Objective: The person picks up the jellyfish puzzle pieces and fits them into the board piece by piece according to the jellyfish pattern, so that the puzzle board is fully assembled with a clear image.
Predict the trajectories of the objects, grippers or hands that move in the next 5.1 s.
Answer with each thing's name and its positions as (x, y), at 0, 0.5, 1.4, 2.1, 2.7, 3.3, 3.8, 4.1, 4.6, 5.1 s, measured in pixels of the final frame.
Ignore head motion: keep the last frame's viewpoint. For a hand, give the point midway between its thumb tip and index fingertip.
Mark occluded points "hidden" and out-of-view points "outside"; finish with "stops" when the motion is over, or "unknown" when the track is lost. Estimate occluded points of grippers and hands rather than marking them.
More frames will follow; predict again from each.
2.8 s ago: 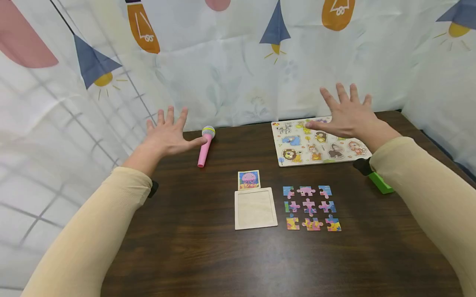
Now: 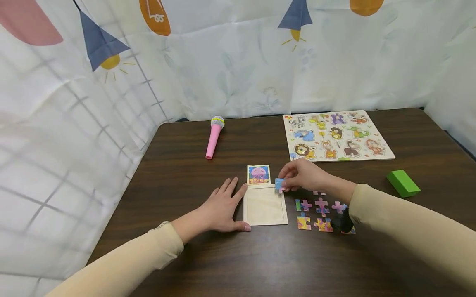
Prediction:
blue and pink corner puzzle piece: (280, 185) (259, 195) (252, 194) stops
pink jellyfish-head edge puzzle piece: (320, 190) (320, 190) (320, 190) (320, 190) (320, 190) (320, 190) (317, 189) (314, 188) (290, 184) (264, 194)
right hand: (275, 184) (255, 195) (252, 196) (253, 197) (254, 196) (301, 179) (315, 191) (312, 189) (286, 184) (262, 194)

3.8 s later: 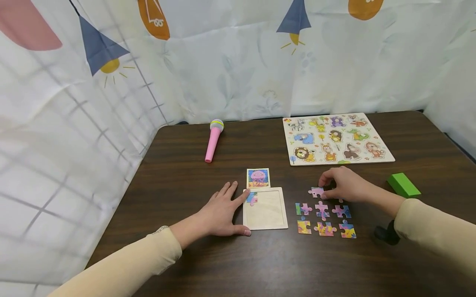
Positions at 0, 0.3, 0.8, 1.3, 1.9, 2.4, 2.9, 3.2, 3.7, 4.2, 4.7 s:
pink jellyfish-head edge puzzle piece: (317, 192) (314, 192) (289, 187) (264, 197) stops
right hand: (315, 195) (312, 192) (286, 187) (261, 197) (259, 197) (258, 197) (259, 198) (259, 197) (265, 193) (308, 185) (337, 194)

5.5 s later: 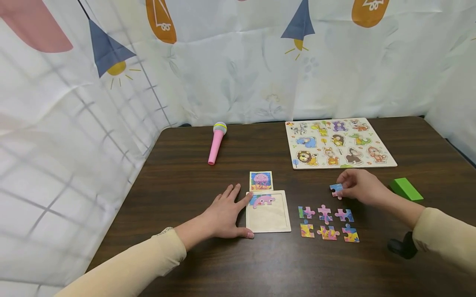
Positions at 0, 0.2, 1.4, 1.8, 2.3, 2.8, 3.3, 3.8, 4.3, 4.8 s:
blue corner puzzle piece with pink tab: (337, 191) (326, 187) (277, 200) stops
right hand: (332, 191) (322, 188) (272, 200) (273, 200) (273, 199) (272, 200) (281, 194) (302, 205) (300, 215) (298, 209)

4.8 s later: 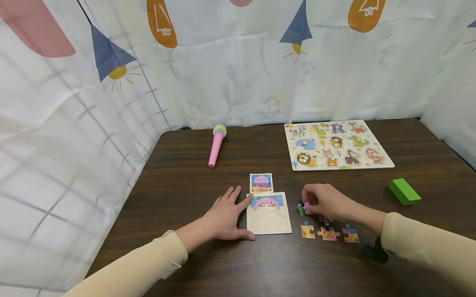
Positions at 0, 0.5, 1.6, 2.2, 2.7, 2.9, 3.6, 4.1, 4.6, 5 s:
green and purple edge puzzle piece: (303, 209) (286, 205) (257, 212) stops
right hand: (299, 210) (280, 204) (252, 211) (252, 213) (253, 211) (253, 211) (260, 210) (263, 214) stops

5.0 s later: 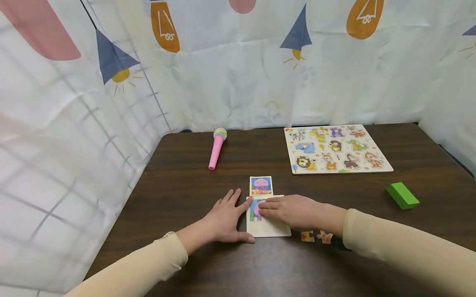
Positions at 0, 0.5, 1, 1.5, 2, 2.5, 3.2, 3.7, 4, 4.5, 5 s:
pink and purple four-tab puzzle piece: hidden hidden (324, 217) (321, 214) (314, 206) (288, 206) (268, 213) stops
right hand: (262, 217) (275, 206) (313, 210) (314, 215) (307, 206) (281, 206) (262, 214) stops

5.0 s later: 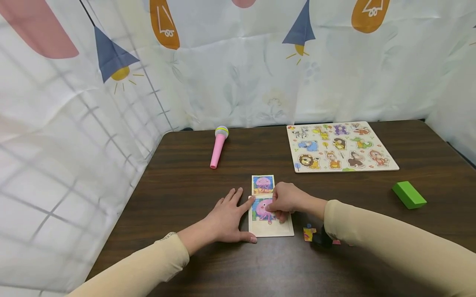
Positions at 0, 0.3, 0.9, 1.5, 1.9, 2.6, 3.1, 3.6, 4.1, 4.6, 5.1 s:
pink and blue edge puzzle piece: (349, 221) (349, 221) (349, 221) (349, 221) (349, 221) (349, 221) (345, 214) (328, 204) (293, 210) (281, 215) (281, 215)
right hand: (264, 213) (264, 212) (266, 214) (266, 215) (281, 207) (343, 212) (342, 218) (324, 205) (289, 208) (275, 213) (276, 213)

